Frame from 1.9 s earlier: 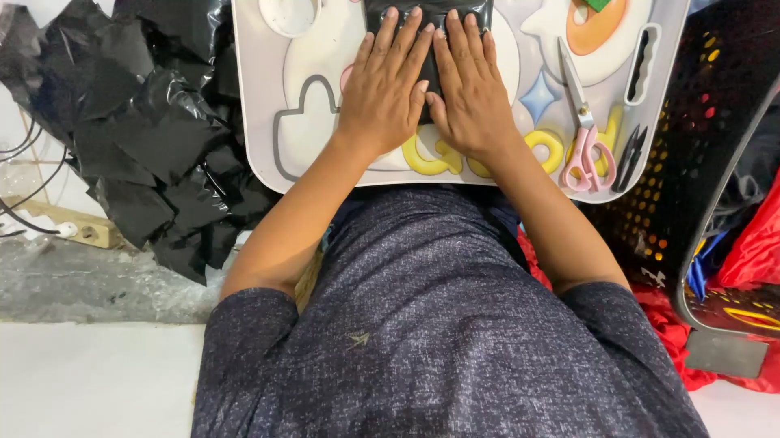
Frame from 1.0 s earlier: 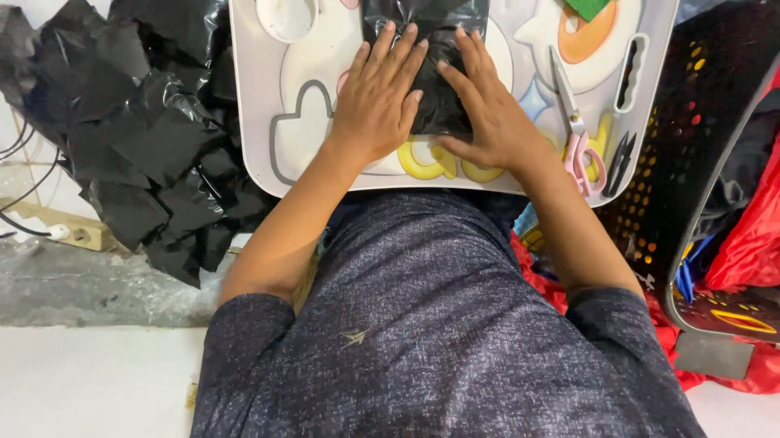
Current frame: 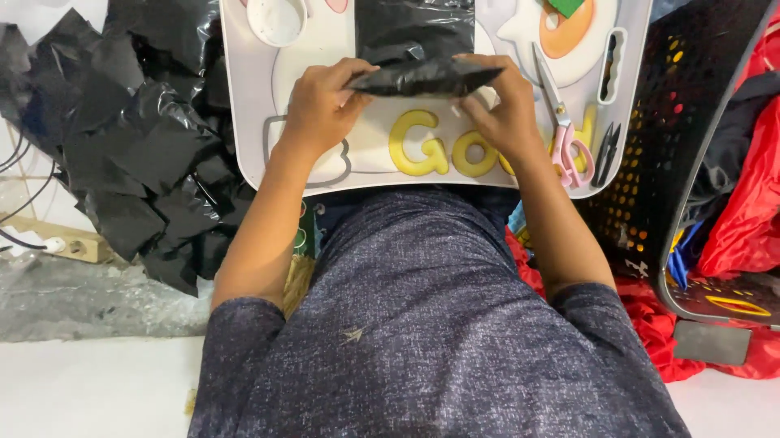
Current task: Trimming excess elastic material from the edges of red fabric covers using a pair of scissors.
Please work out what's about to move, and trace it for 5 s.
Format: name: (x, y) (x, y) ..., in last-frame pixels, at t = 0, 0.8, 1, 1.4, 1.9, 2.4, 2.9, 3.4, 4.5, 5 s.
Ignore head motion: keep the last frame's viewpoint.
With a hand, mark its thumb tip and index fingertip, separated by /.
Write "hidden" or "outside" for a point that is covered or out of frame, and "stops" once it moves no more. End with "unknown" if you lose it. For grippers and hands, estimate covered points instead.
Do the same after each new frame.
black plastic package: (420, 71) (424, 36) (424, 35) (424, 33) (431, 44) (430, 46) (429, 48) (428, 46) (413, 64) (397, 67)
left hand: (371, 95)/(372, 71) (382, 26)/(362, 27) (387, 27)/(363, 29) (395, 34)/(371, 27) (445, 15)/outside (448, 21)/outside (447, 20)/outside (446, 19)/outside (391, 54)/(357, 44) (372, 76)/(362, 67)
right hand: (453, 102)/(460, 60) (457, 50)/(468, 43) (457, 50)/(471, 45) (414, 31)/outside (418, 31)/outside (424, 31)/outside (422, 29)/outside (423, 27)/outside (422, 49)/(429, 0) (407, 68)/(428, 12)

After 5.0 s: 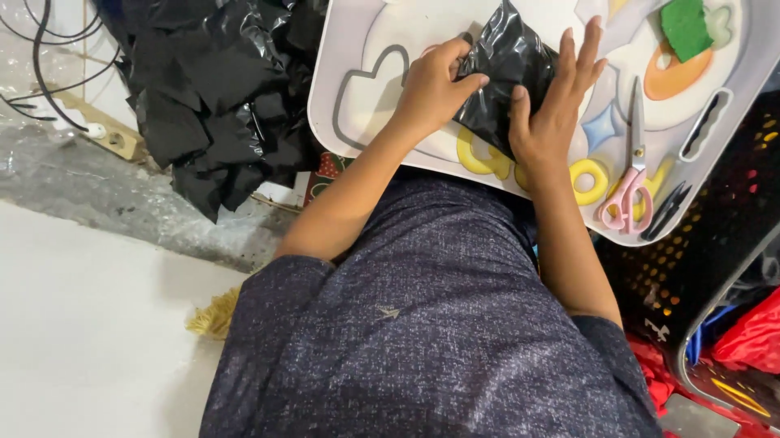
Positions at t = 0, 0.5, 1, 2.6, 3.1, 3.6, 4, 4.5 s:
black plastic package: (506, 75) outside outside stops
red fabric cover with black elastic: hidden hidden hidden hidden hidden (510, 83) (491, 92) (489, 104)
left hand: (479, 77)/(474, 64) (149, 26)/(59, 12) (172, 36)/(149, 21) outside (469, 83)/outside (460, 58)/(478, 45) (453, 86)/(457, 53) (444, 99)/(431, 51)
right hand: (519, 81)/(568, 33) (492, 104)/(516, 65) (495, 106)/(515, 80) unknown

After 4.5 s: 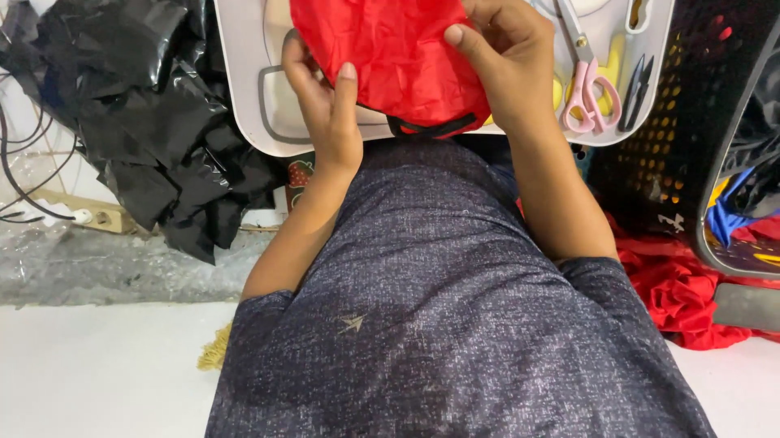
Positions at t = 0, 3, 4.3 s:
red fabric cover with black elastic: (396, 61) outside (399, 8)
left hand: (350, 75)/(316, 32) outside (271, 55)/(312, 20)

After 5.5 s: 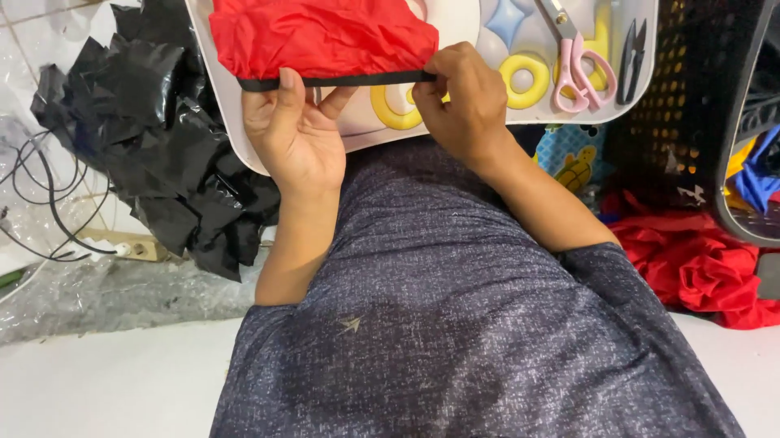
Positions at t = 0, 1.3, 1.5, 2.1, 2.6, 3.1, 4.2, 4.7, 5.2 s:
red fabric cover with black elastic: (327, 39) (358, 54) (359, 60) (364, 79) (364, 59) (387, 49) (333, 61) (366, 92) (371, 98)
left hand: (288, 78)/(280, 54) (376, 87)/(365, 78) (356, 91)/(356, 90) (331, 81)/(337, 87) (362, 99)/(356, 99) (266, 88)/(271, 108) (245, 81)/(223, 73) (283, 89)/(276, 82) (225, 106)/(240, 113)
right hand: (428, 77)/(431, 66) (398, 91)/(401, 85) (400, 83)/(406, 82) (431, 72)/(432, 83) (439, 61)/(442, 60) (455, 51)/(461, 71) (497, 84)/(501, 97) (489, 55)/(494, 42) (543, 10)/(539, 24)

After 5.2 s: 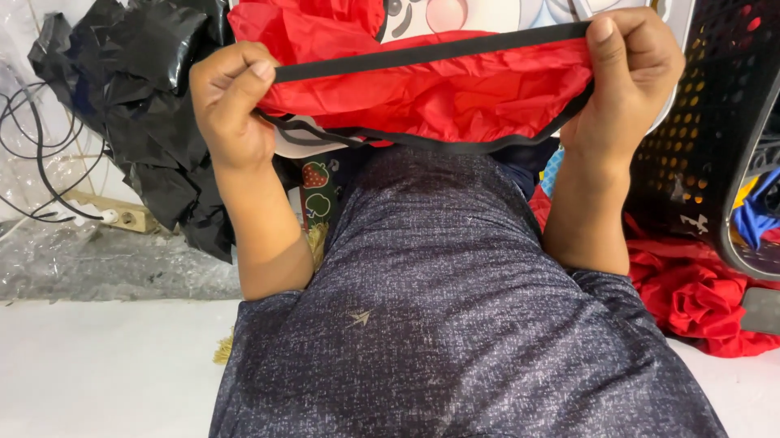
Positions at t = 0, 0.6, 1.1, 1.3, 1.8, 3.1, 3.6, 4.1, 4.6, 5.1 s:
red fabric cover with black elastic: (414, 88) (419, 84) (415, 68) (394, 74) (387, 73) (406, 81) (412, 71) (417, 86) (424, 84) (409, 82)
black thread snips: (654, 86) (654, 86) (654, 86) (654, 86) (654, 86) (654, 86) (654, 86) (654, 86) (667, 78) (449, 48)
left hand: (264, 75)/(277, 84) (291, 71)/(306, 60) (317, 47)/(308, 48) (330, 51)/(330, 55) (418, 103)/(380, 63) (383, 89)/(381, 73) (403, 100)/(392, 81) (396, 94)/(388, 80) (408, 89)/(398, 65) (433, 106)/(423, 99)
right hand: (601, 22)/(593, 36) (581, 19)/(576, 25) (545, 30)/(557, 45) (454, 72)/(512, 36) (445, 80)/(449, 71) (481, 76)/(489, 85) (459, 97)/(473, 79) (658, 95)/(680, 93) (681, 92)/(696, 84) (475, 65)/(478, 24)

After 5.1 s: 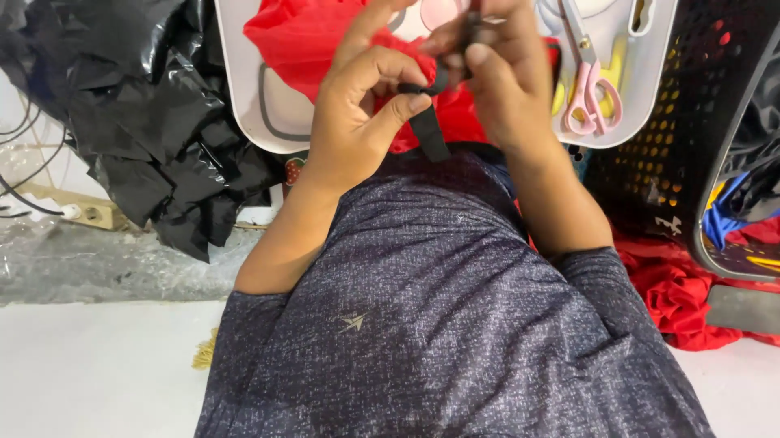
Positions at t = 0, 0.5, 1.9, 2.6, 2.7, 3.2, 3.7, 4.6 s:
black thread snips: (470, 36) (479, 56) (453, 84) (468, 71) (461, 84) (476, 85) (523, 75) (494, 98)
left hand: (432, 99)/(423, 91) (409, 66)/(398, 52) (415, 76)/(410, 60) (407, 70)/(409, 58) (405, 69)/(410, 58) (398, 69)/(413, 57) (422, 114)/(429, 75) (424, 112)/(424, 82)
right hand: (474, 58)/(480, 17) (482, 73)/(484, 44) (445, 93)/(459, 69) (465, 88)/(469, 63) (456, 92)/(463, 66) (452, 103)/(475, 66) (487, 88)/(498, 74) (482, 108)/(487, 74)

